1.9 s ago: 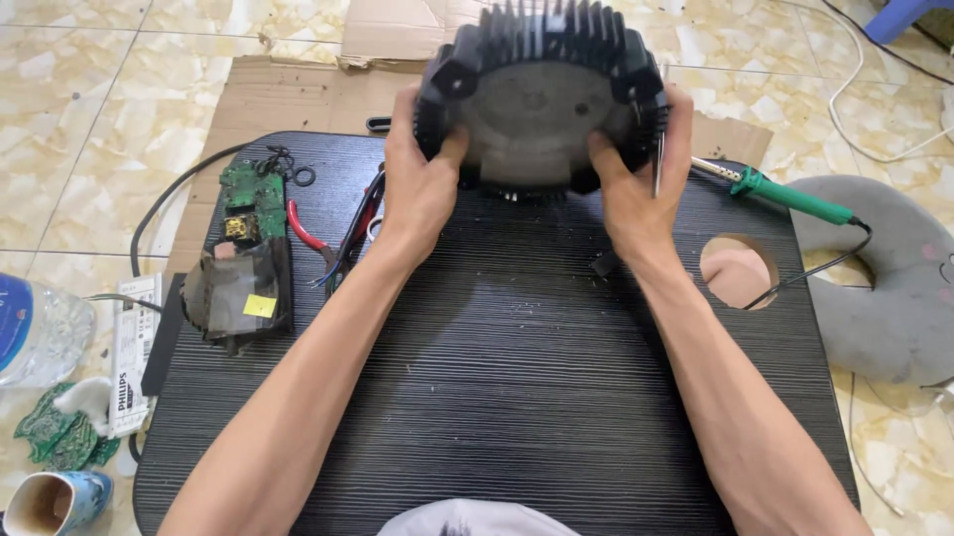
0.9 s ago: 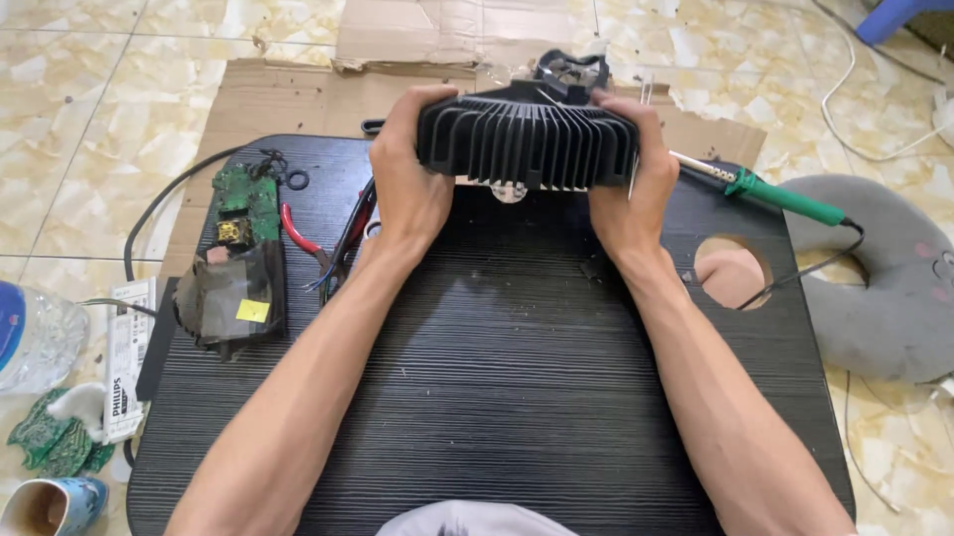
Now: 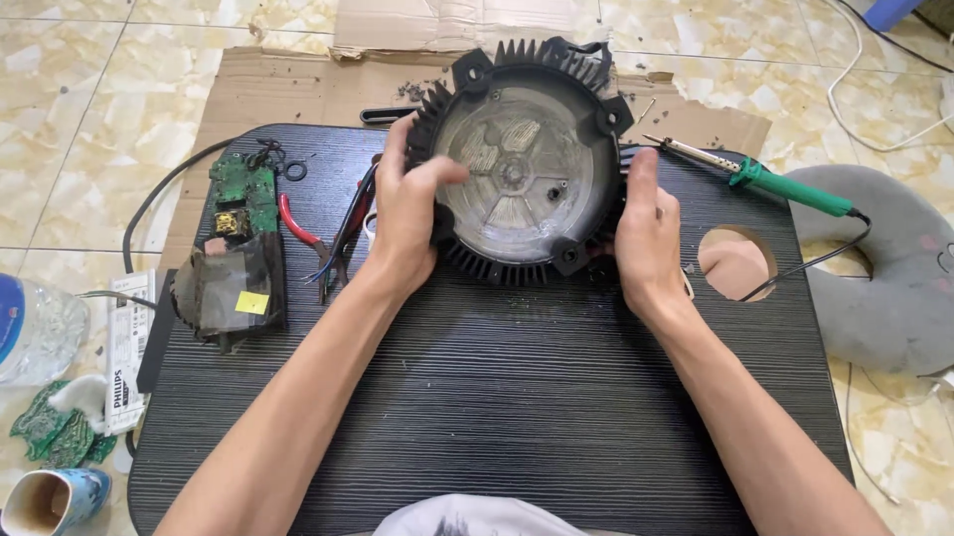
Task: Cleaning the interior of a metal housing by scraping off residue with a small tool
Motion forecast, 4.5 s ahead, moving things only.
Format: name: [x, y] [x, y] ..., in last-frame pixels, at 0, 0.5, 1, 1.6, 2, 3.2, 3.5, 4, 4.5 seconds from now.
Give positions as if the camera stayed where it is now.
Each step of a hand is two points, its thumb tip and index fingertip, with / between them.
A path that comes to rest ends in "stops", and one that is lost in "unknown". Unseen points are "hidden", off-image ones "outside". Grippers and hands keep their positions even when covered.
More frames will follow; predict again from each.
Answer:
metal tweezers: [633, 220] [628, 264] [552, 239] [555, 236] [557, 231] [560, 237] [567, 242] [555, 233] [554, 235]
left hand: [465, 175]/[443, 117] [452, 196]/[429, 146] [452, 201]/[426, 152] stops
right hand: [644, 164]/[602, 216] [592, 201]/[589, 193] [523, 215]/[539, 223] [514, 208]/[530, 221] [515, 206]/[528, 218] [519, 213]/[530, 224] [520, 219]/[538, 232] [513, 208]/[528, 219] [515, 206]/[531, 219]

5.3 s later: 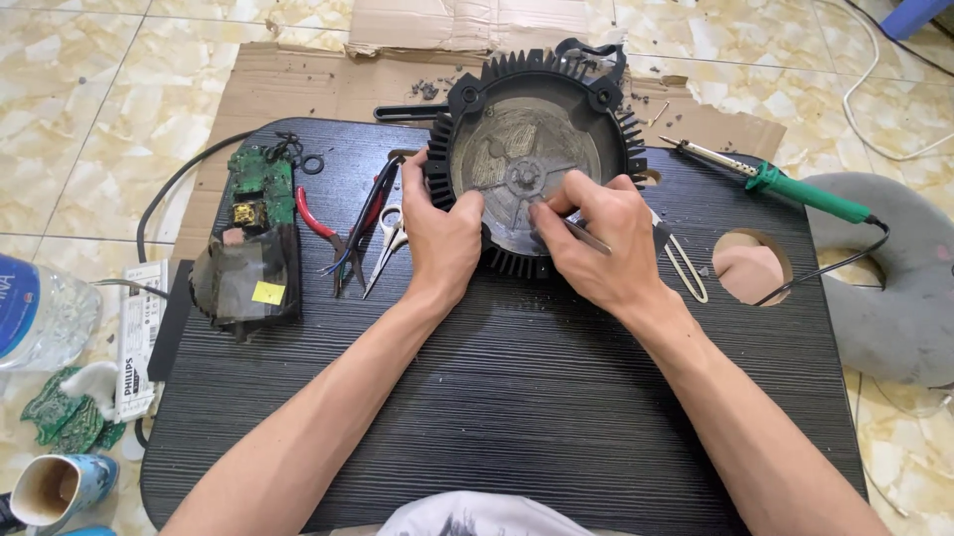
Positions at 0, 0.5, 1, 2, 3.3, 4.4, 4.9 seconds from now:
round black finned metal housing: [534, 164] [530, 162] [530, 162] [530, 162] [530, 163] [536, 168] [520, 178]
metal tweezers: [581, 234] [576, 228] [577, 221] [575, 227] [562, 214] [588, 220] [666, 227]
left hand: [472, 205]/[442, 151] [470, 204]/[438, 150] [468, 203]/[435, 148] [467, 201]/[438, 149] [469, 204]/[439, 150] [479, 160]/[446, 149] [458, 204]/[454, 184]
right hand: [538, 208]/[552, 219] [527, 209]/[541, 215] [524, 203]/[539, 213] [530, 207]/[544, 216] [517, 204]/[524, 196] [535, 209]/[546, 209] [606, 168]/[613, 171]

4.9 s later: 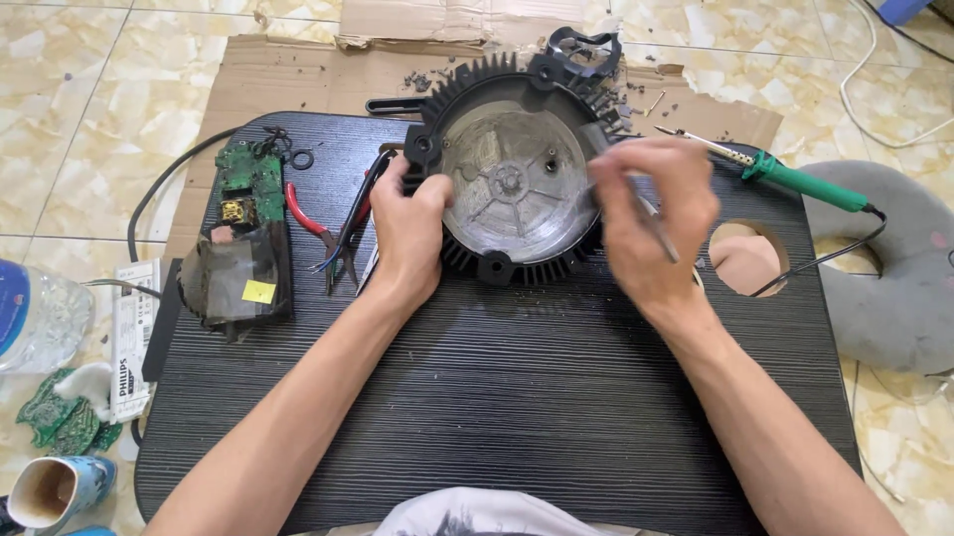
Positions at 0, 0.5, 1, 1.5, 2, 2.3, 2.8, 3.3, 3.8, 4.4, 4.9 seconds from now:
round black finned metal housing: [513, 170] [511, 167] [514, 167] [524, 167] [531, 184] stops
metal tweezers: [650, 220] [694, 176] [664, 196] stops
small dark piece of sandpaper: [654, 230] [654, 230] [656, 234] [555, 189] [515, 208] [515, 205] [514, 180] [509, 173] stops
left hand: [449, 197]/[445, 177] [445, 195]/[428, 164] [447, 192]/[433, 163] [466, 196]/[425, 147] [466, 213]/[440, 163] [475, 206]/[436, 166] [472, 207]/[442, 161] [468, 209]/[441, 164] [465, 210]/[442, 163] [463, 211]/[442, 166] [468, 217]/[439, 175]
right hand: [598, 157]/[606, 161] [701, 201]/[672, 154] [670, 246]/[638, 232] [567, 193]/[557, 188] [526, 207]/[519, 203] [525, 208]/[514, 199] [518, 180]/[514, 173] [518, 170]/[508, 166] [512, 169]/[506, 164] [520, 171]/[514, 166] [522, 171]/[514, 165]

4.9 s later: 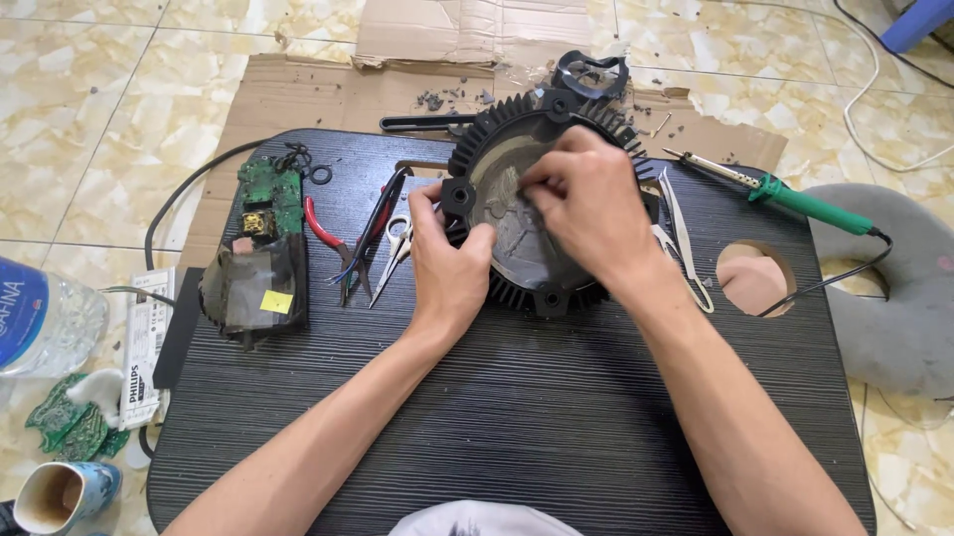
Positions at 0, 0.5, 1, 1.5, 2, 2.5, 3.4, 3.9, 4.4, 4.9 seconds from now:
small dark piece of sandpaper: [523, 192] [521, 193] [515, 200] [523, 191] [523, 191] [526, 190] [501, 196] [523, 186] stops
left hand: [483, 235]/[455, 194] [494, 246]/[450, 211] [495, 201]/[491, 176] [472, 228]/[467, 202] [480, 236]/[470, 198] [475, 237]/[461, 198] [475, 243]/[444, 202] [473, 197]/[475, 144] [466, 220]/[461, 172] [472, 226]/[457, 183]
right hand: [535, 192]/[528, 186] [528, 192]/[523, 184] [524, 199]/[516, 192] [532, 187]/[524, 185] [536, 185]/[526, 183] [534, 186]/[529, 182] [506, 189]/[497, 191] [531, 186]/[526, 182] [516, 185]/[513, 187] [523, 185]/[519, 185]

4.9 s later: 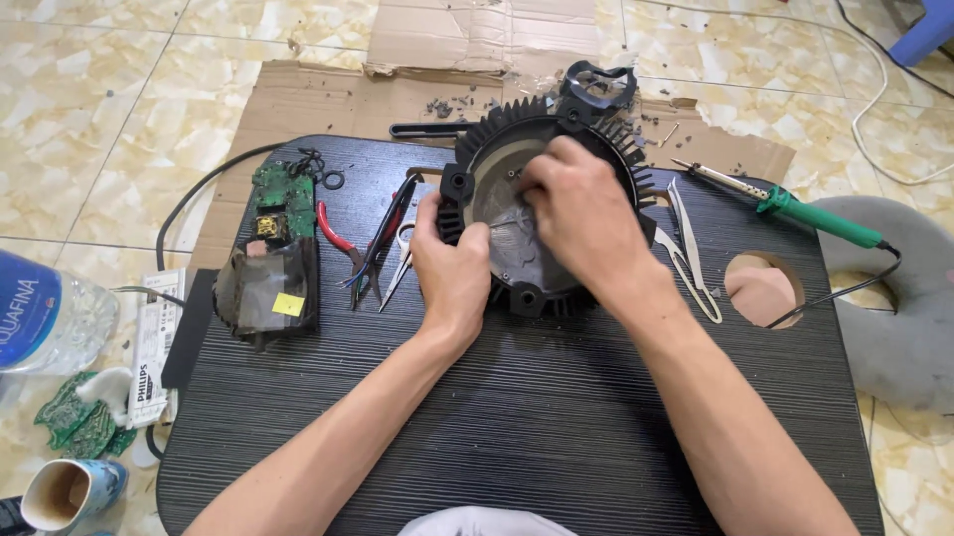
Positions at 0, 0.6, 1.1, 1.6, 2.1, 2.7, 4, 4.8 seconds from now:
left hand: [480, 232]/[465, 189] [478, 239]/[452, 191] [477, 239]/[449, 192] [481, 242]/[447, 193] [484, 245]/[448, 197] [484, 242]/[447, 200] [495, 256]/[440, 196] [503, 251]/[448, 214]

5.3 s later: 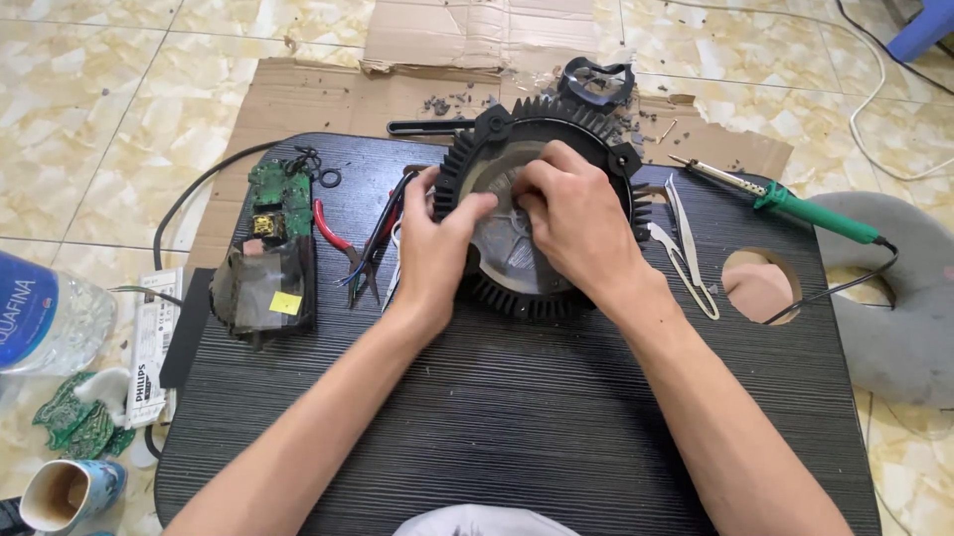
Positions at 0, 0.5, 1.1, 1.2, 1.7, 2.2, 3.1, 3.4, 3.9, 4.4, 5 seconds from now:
round black finned metal housing: [543, 208] [544, 203] [550, 196] [549, 196] [550, 201] [549, 197] [551, 194] [548, 192] [557, 195] [545, 196] [550, 189]
small dark piece of sandpaper: [517, 198] [524, 188] [530, 185] [531, 187] [521, 189] [528, 182] [499, 188] [501, 186] [523, 189] [538, 170] [536, 177]
left hand: [496, 194]/[444, 168] [474, 237]/[450, 197] [490, 208]/[444, 171] [491, 196]/[461, 143] [482, 233]/[457, 183] [486, 240]/[446, 185] [502, 237]/[446, 195] [503, 231]/[443, 198] [488, 158]/[443, 149] [488, 198]/[487, 137] [489, 219]/[466, 164]
right hand: [523, 195]/[519, 193] [532, 183]/[528, 184] [539, 182]/[526, 181] [541, 181]/[528, 181] [526, 186]/[513, 187] [540, 179]/[529, 182] [506, 183]/[493, 186] [519, 182]/[501, 185] [534, 189]/[522, 186] [547, 168]/[538, 168] [544, 172]/[539, 171]

